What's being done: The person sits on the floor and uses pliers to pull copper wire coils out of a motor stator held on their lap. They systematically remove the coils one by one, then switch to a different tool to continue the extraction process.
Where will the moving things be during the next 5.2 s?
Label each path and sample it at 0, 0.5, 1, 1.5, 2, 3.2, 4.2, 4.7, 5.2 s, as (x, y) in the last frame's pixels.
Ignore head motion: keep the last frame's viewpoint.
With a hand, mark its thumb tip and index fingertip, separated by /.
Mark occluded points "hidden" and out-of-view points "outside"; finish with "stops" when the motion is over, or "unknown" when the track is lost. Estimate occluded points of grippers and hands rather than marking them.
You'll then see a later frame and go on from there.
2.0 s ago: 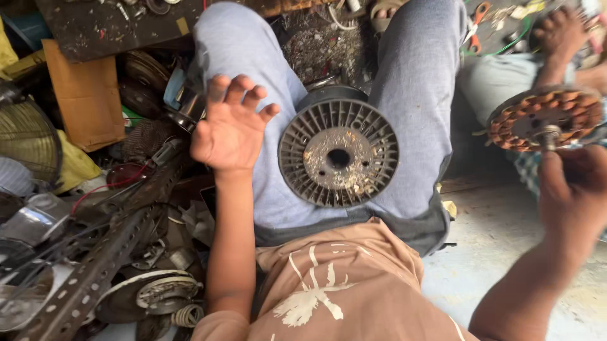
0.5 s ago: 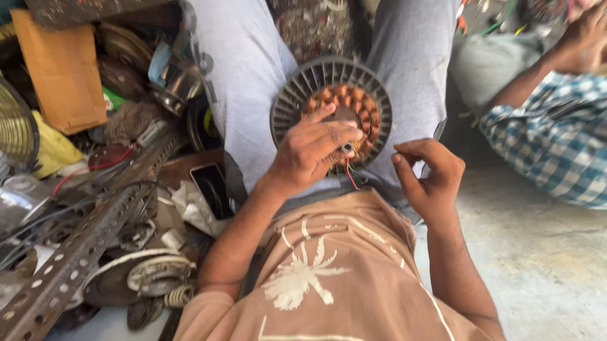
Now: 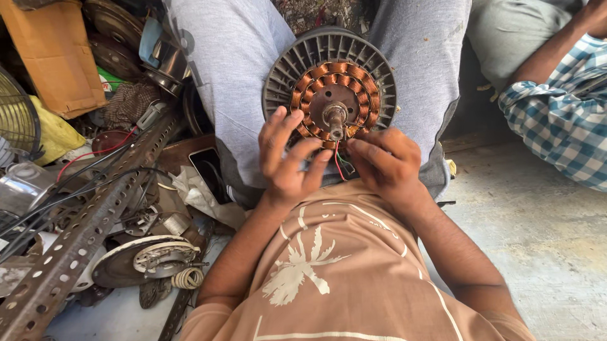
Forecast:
left hand: (330, 149)/(318, 137) (339, 142)/(333, 130) (332, 139)/(327, 136) (332, 141)/(329, 135) (333, 140)/(331, 135) (332, 142)/(324, 136) (324, 159)/(318, 142) (310, 153)/(308, 144) (338, 167)/(321, 144)
right hand: (351, 147)/(353, 142) (362, 148)/(362, 145) (348, 144)/(359, 136) (348, 138)/(353, 132) (362, 151)/(369, 152) (352, 155)/(364, 139) (340, 144)/(353, 134) (352, 135)/(355, 132) (351, 142)/(360, 139)

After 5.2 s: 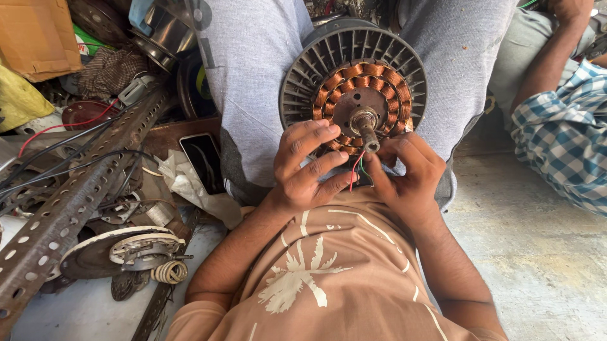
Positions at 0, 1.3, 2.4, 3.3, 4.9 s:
left hand: (357, 181)/(344, 155) (365, 176)/(364, 165) (350, 139)/(335, 137) (369, 143)/(352, 134) (360, 152)/(349, 138)
right hand: (370, 153)/(382, 152) (372, 144)/(381, 139) (391, 157)/(398, 159) (399, 130)/(408, 113) unknown

